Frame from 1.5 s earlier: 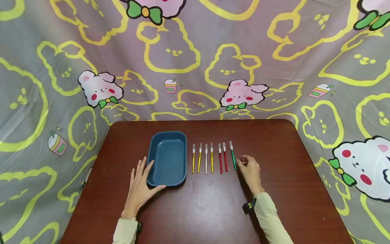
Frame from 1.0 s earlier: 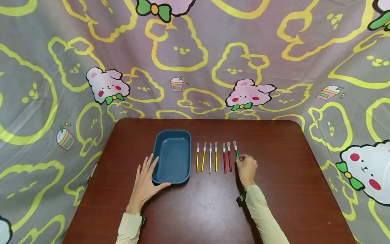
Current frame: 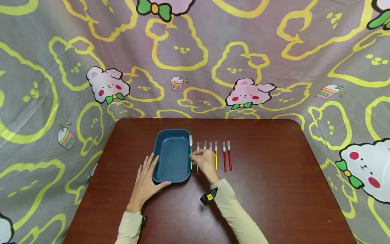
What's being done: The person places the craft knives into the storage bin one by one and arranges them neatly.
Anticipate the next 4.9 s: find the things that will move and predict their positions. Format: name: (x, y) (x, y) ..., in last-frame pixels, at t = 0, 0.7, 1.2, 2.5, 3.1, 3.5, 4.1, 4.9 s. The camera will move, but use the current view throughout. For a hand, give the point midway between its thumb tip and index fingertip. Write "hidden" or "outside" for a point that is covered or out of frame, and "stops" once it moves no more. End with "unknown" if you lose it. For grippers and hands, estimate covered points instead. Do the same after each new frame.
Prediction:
green craft knife: (191, 153) (169, 161) (164, 166) stops
right hand: (190, 156) (167, 165) (164, 170) (180, 156) (224, 156) (232, 156) stops

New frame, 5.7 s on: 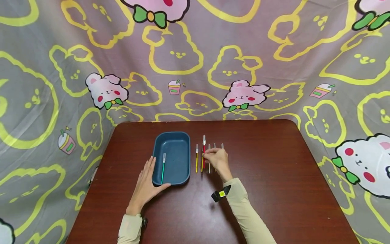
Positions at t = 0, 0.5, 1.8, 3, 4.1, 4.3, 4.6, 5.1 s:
red craft knife: (204, 152) (185, 156) hidden (168, 169) stops
right hand: (203, 154) (184, 159) unknown

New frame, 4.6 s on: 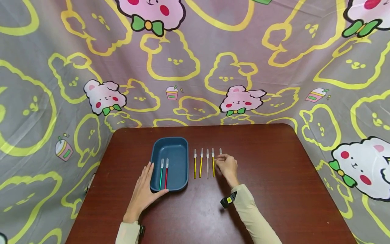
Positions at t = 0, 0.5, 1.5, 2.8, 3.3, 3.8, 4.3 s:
red craft knife: (222, 163) (222, 162) (222, 163) (204, 158) (184, 161) (172, 166) (170, 171)
right hand: (216, 159) (221, 162) (222, 164) (204, 160) (184, 163) (172, 167) (171, 173)

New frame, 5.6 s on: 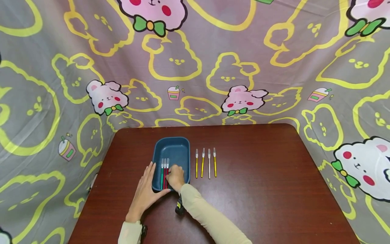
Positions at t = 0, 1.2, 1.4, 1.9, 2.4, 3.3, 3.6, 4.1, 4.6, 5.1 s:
gold craft knife: (215, 163) (215, 163) (215, 163) (215, 163) (215, 163) (215, 163) (215, 162) (214, 163) (204, 158) (186, 160)
right hand: (167, 175) (178, 165) (183, 164) (202, 161) (214, 163) (215, 166) (215, 166) (212, 166) (203, 163) (185, 164)

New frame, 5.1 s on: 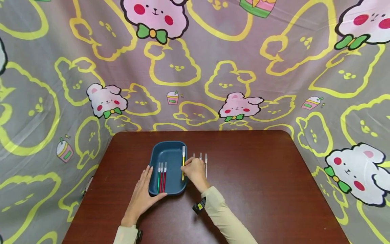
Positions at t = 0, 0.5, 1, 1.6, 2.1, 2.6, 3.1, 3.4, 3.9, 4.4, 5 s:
gold craft knife: (183, 163) (174, 166) (169, 170) (167, 177) stops
right hand: (183, 167) (173, 170) (170, 174) (168, 181) (166, 182) (165, 180) (167, 177) (169, 171) (177, 162) (191, 161) (203, 165)

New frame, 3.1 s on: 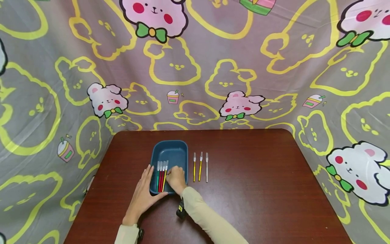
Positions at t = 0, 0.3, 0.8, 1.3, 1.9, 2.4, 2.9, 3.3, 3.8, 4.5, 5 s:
silver craft knife: (207, 167) (207, 167) (207, 167) (207, 167) (207, 167) (207, 167) (208, 168) (208, 167) (207, 166) (190, 162) (176, 166)
right hand: (168, 176) (170, 170) (177, 162) (192, 160) (203, 164) (204, 167) (208, 169) (207, 170) (205, 168) (188, 166) (175, 172)

